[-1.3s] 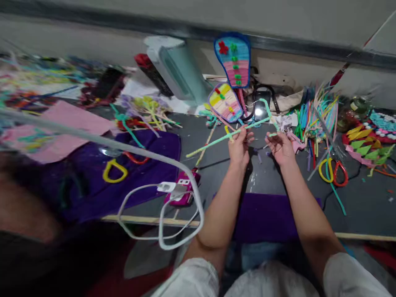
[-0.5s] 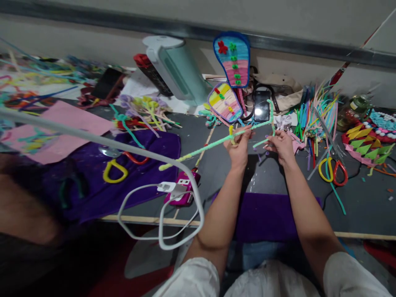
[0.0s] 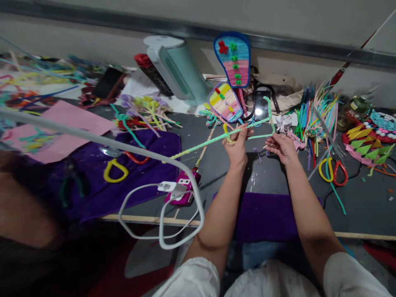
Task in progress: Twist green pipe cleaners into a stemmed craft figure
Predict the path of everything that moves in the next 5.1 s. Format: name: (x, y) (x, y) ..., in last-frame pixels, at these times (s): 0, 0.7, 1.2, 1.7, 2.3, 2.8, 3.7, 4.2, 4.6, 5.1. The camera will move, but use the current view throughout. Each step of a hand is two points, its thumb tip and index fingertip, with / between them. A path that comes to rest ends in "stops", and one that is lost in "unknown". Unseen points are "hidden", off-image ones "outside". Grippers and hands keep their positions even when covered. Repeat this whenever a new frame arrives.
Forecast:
green pipe cleaner craft frame with stem: (232, 133) (230, 134) (239, 139) (232, 132) (255, 145) (258, 157) (261, 162) stops
left hand: (247, 126)/(247, 125) (247, 127)/(248, 126) (256, 132)/(256, 130) (243, 126)/(242, 125) (266, 157)/(269, 130) (261, 133)/(267, 130) stops
right hand: (272, 133)/(272, 137) (273, 129)/(274, 135) (266, 138)/(272, 142) (269, 132)/(271, 137) (290, 126)/(290, 131) (278, 132)/(278, 135) (276, 132)/(277, 134) (275, 133)/(274, 136) stops

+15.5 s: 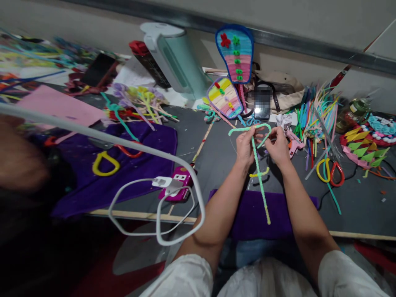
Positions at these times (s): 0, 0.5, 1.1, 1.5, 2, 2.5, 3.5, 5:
right hand: (267, 139)/(269, 136) (269, 135)/(268, 132) (273, 127)/(274, 134) (272, 128)/(273, 136) (270, 132)/(273, 136) (271, 131)/(272, 136) (271, 130)/(273, 129) (274, 128)/(278, 132)

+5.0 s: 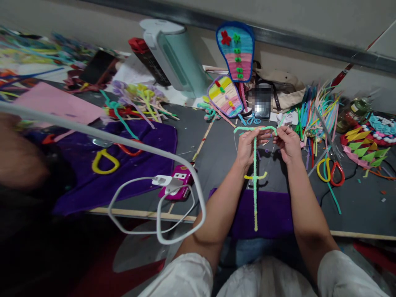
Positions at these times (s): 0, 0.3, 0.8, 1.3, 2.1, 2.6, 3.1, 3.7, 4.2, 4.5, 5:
right hand: (275, 127)/(279, 132) (275, 128)/(279, 131) (270, 133)/(270, 135) (270, 132)/(273, 126) (272, 134)/(272, 133) (272, 134)/(272, 131) (272, 132)/(272, 135) (269, 136)/(267, 133) (273, 131)/(273, 134) (277, 127)/(281, 134) (276, 129)/(281, 131)

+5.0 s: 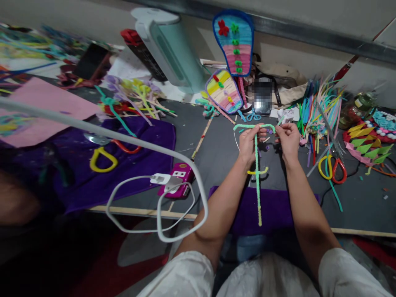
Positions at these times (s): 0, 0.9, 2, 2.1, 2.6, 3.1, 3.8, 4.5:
right hand: (277, 125)/(282, 128) (273, 129)/(271, 128) (274, 128)/(274, 132) (273, 129)/(274, 132) (271, 132)/(270, 127) (272, 131)/(269, 130) (279, 124)/(281, 131) (277, 126)/(280, 129)

